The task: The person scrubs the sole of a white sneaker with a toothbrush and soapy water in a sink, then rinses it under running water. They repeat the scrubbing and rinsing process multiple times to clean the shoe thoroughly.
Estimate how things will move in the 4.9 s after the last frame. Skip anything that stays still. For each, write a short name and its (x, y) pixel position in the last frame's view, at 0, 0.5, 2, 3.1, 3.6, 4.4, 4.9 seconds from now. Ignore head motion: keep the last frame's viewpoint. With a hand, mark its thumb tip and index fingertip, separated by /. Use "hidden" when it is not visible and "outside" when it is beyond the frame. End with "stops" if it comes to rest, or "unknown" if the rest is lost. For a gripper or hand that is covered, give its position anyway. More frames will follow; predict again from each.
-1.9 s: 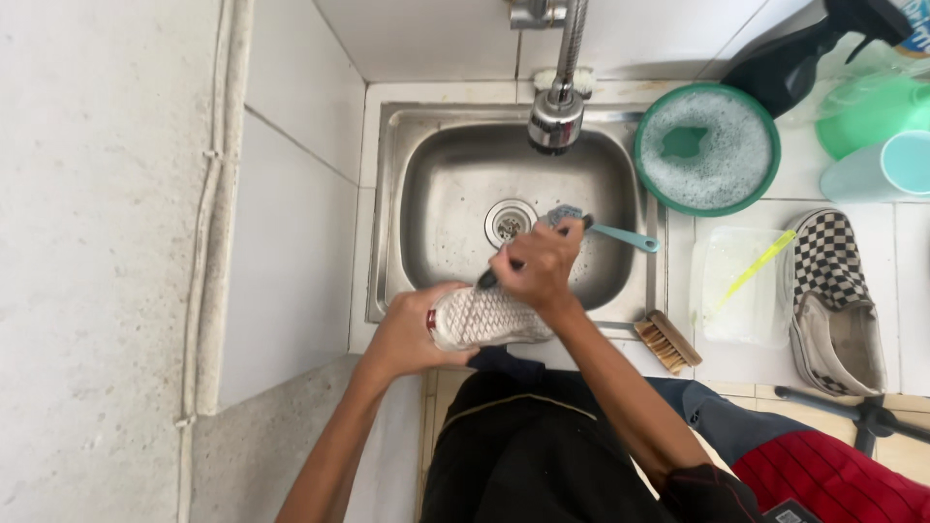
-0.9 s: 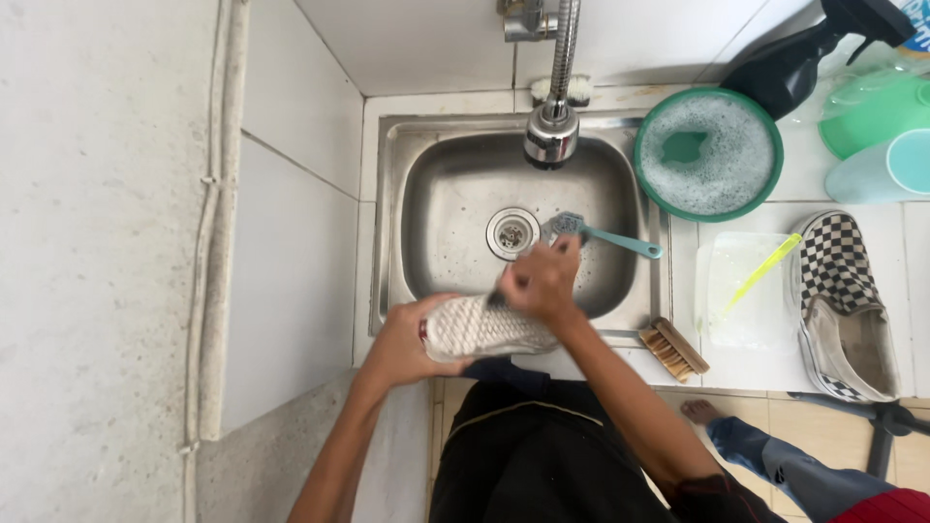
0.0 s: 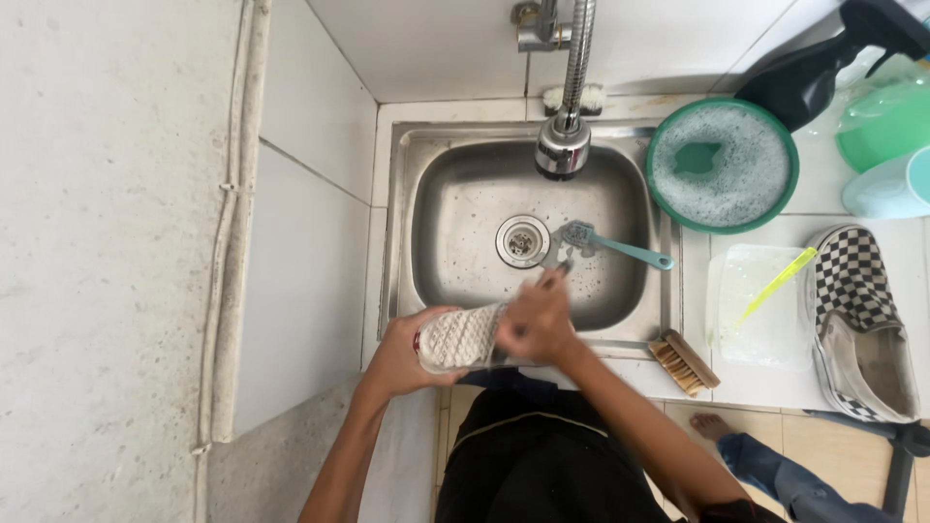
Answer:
checkered slip-on sneaker with brown waffle sole: (477, 337) (481, 355) stops
black toothbrush: (532, 309) (530, 318) (567, 298) (575, 297) (584, 308) (592, 307) (592, 323)
left hand: (467, 379)/(460, 312) (459, 392)/(459, 323) (444, 394)/(439, 330) stops
right hand: (499, 318)/(517, 330) (506, 316)/(521, 325) (550, 289)/(558, 308) (559, 290)/(572, 306) (564, 303)/(576, 315) (570, 301)/(581, 316) (568, 320)/(582, 330)

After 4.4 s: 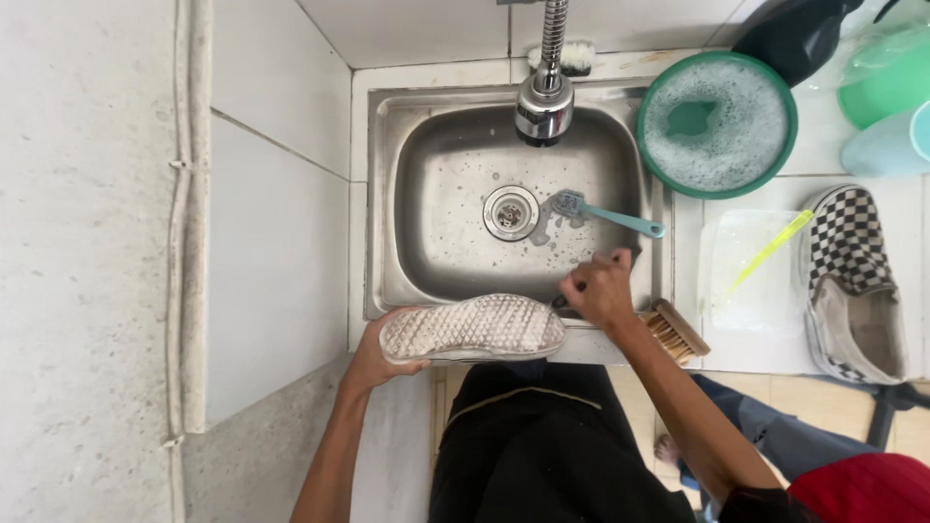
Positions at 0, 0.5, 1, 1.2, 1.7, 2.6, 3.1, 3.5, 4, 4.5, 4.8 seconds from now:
checkered slip-on sneaker with brown waffle sole: (472, 330) (471, 331) (472, 329) (478, 309) (491, 284) stops
black toothbrush: (586, 283) (586, 299) (590, 294) (554, 253) (500, 317) (507, 322) (499, 298) (516, 323) (501, 292) (525, 311) (530, 313)
left hand: (435, 369)/(424, 309) (436, 372)/(427, 314) (439, 371)/(424, 312) (454, 353)/(427, 290) (482, 331)/(469, 273) (475, 333)/(470, 275) (481, 334)/(476, 274) (480, 336)/(473, 281) stops
right hand: (563, 278)/(575, 293) (561, 298)/(576, 307) (565, 291)/(579, 299) (556, 237)/(560, 266) (500, 323)/(482, 315) (505, 323)/(498, 320) (497, 296)/(485, 296) (509, 319)/(504, 318) (498, 291)/(494, 289) (520, 313)/(518, 313) (521, 316)/(522, 314)

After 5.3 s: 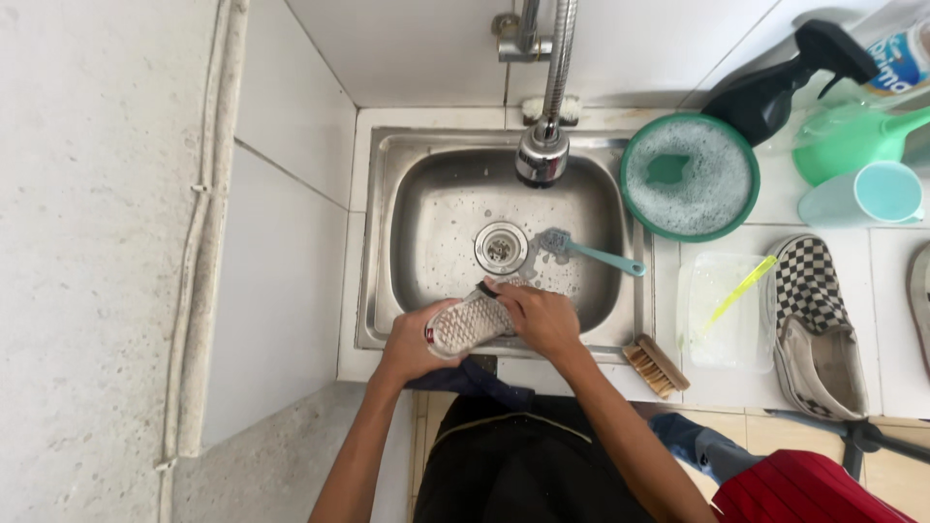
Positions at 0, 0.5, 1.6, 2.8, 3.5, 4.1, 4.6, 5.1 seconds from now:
checkered slip-on sneaker with brown waffle sole: (474, 321) (477, 316) (477, 317) (461, 326) (452, 358) stops
black toothbrush: (503, 299) (526, 323) (530, 316) (531, 294) (541, 337) (514, 317) (545, 329) (533, 302)
left hand: (465, 364)/(459, 300) (464, 364)/(454, 301) (464, 365)/(450, 304) (446, 372)/(433, 310) (435, 410)/(414, 350) (441, 420)/(415, 363) stops
right hand: (502, 299)/(495, 289) (521, 327)/(517, 320) (524, 318)/(517, 311) (529, 298)/(520, 290) (547, 336)/(535, 333) (506, 314)/(493, 301) (541, 331)/(537, 320) (526, 300)/(516, 287)

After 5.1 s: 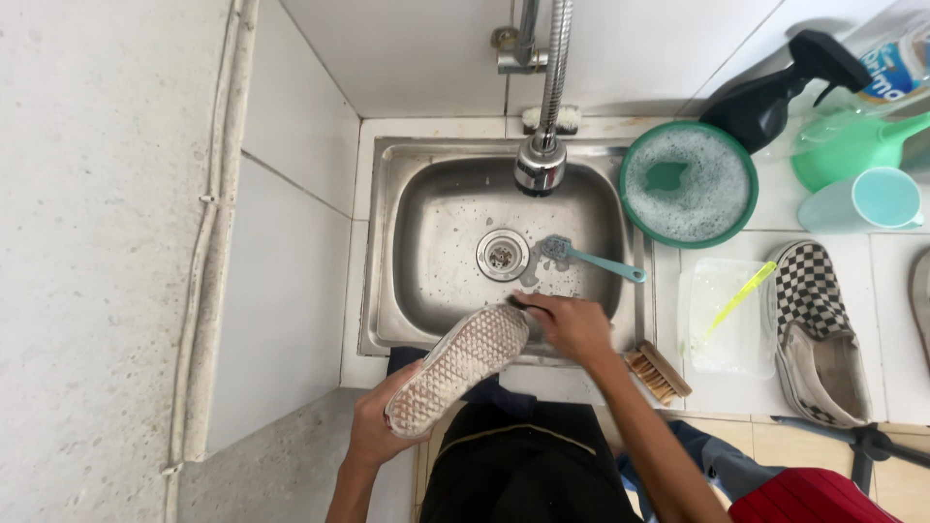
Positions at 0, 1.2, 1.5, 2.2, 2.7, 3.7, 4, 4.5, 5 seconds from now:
checkered slip-on sneaker with brown waffle sole: (458, 369) (457, 340) (483, 293) (483, 254) (484, 254) (481, 257) (482, 249) (454, 255) (444, 309)
black toothbrush: (533, 308) (541, 298) (563, 280) stops
teal long-handled scrub brush: (594, 261) (594, 261) (594, 261) (594, 261) (594, 261) (594, 261) (594, 261) (599, 264) (548, 296)
left hand: (438, 423)/(416, 366) (447, 383)/(420, 325) (474, 330)/(470, 267) (493, 270)/(494, 222) (488, 270)/(495, 224) (478, 269)/(487, 226) (478, 264)/(490, 219) (455, 291)/(468, 229) (452, 351)/(464, 284)
right hand: (527, 306)/(517, 294) (544, 305)/(539, 303) (559, 118)/(572, 50) (507, 211)/(488, 225) (519, 200)/(497, 208) (520, 203)/(493, 214) (516, 204)/(497, 219) (544, 245)/(545, 216) (504, 251)/(499, 264)

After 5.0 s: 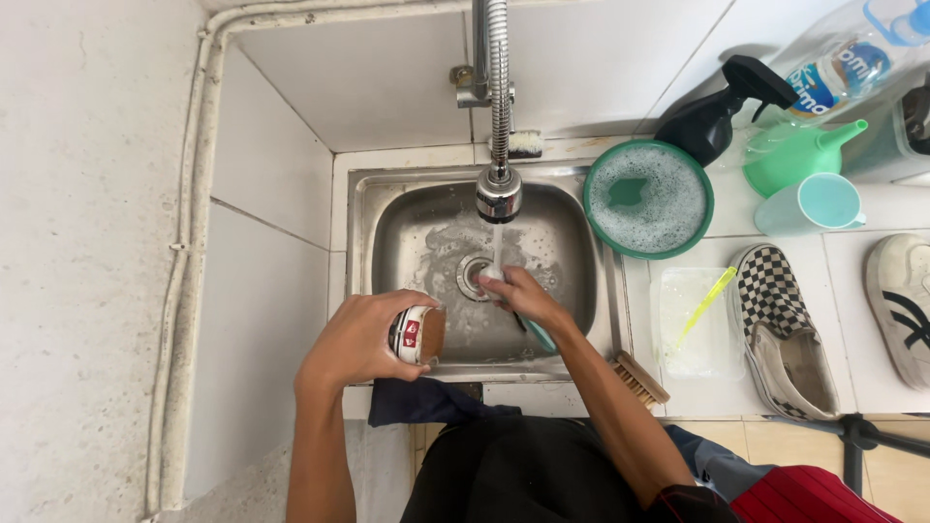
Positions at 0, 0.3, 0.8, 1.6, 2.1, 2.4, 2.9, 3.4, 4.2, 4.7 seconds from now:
checkered slip-on sneaker with brown waffle sole: (418, 336) (420, 343) (417, 357) (402, 336) (440, 344) (436, 331) (440, 327) (448, 328) (471, 356) (462, 379)
teal long-handled scrub brush: (525, 314) (519, 312) (503, 282) (543, 312) (504, 232) (469, 112) (491, 142) (648, 202) (673, 227) (527, 374)
chrome faucet lever: (510, 94) (510, 94) (510, 94) (510, 94) (510, 94) (497, 88) stops
left hand: (429, 376)/(437, 309) (430, 383)/(437, 314) (429, 401)/(436, 325) (364, 385)/(360, 301) (408, 388)/(417, 307) (404, 373)/(419, 291) (407, 362)/(423, 290) (446, 364)/(436, 302) (465, 399)/(447, 336) (466, 429)/(454, 351)
right hand: (478, 273)/(475, 286) (474, 240)/(473, 270) (468, 255)/(468, 259) (479, 236)/(472, 253) (479, 163)/(475, 155) (474, 88)/(488, 77) (469, 68)/(513, 45) (624, 178)/(663, 166) (617, 191)/(632, 178) (475, 347)/(483, 321)

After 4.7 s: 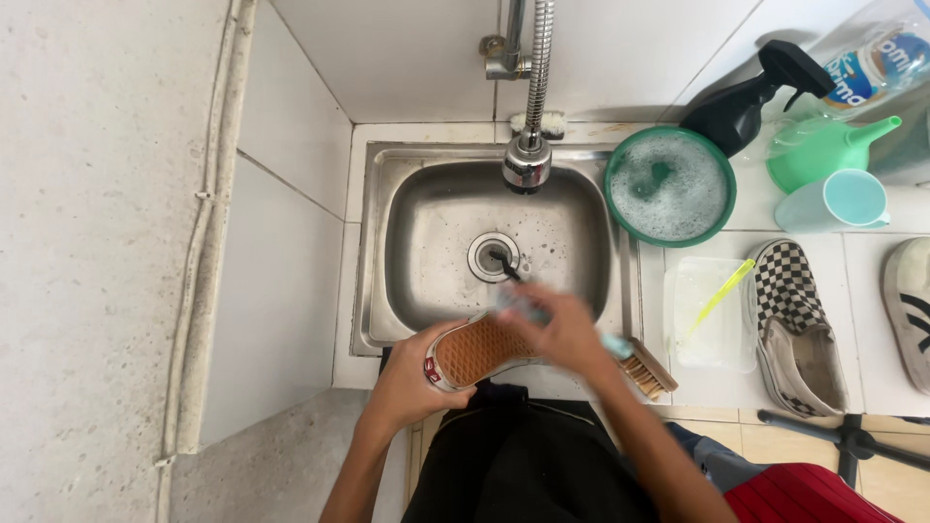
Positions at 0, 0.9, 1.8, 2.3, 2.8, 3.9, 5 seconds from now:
checkered slip-on sneaker with brown waffle sole: (477, 350) (478, 348) (470, 348) (468, 366) (462, 370) (461, 358) (466, 361)
teal long-handled scrub brush: (567, 324) (561, 337) (539, 348) (538, 359) (547, 330) (532, 366) (570, 324)
left hand: (478, 400)/(470, 323) (477, 398)/(464, 331) (477, 399)/(460, 329) (472, 421)/(448, 349) (466, 425)/(444, 355) (455, 411)/(436, 345) (457, 419)/(439, 352)
right hand: (491, 320)/(499, 297) (505, 319)/(514, 304) (481, 351)/(486, 331) (483, 351)/(479, 335) (479, 316)/(491, 307) (483, 367)/(486, 342) (513, 300)/(524, 295)

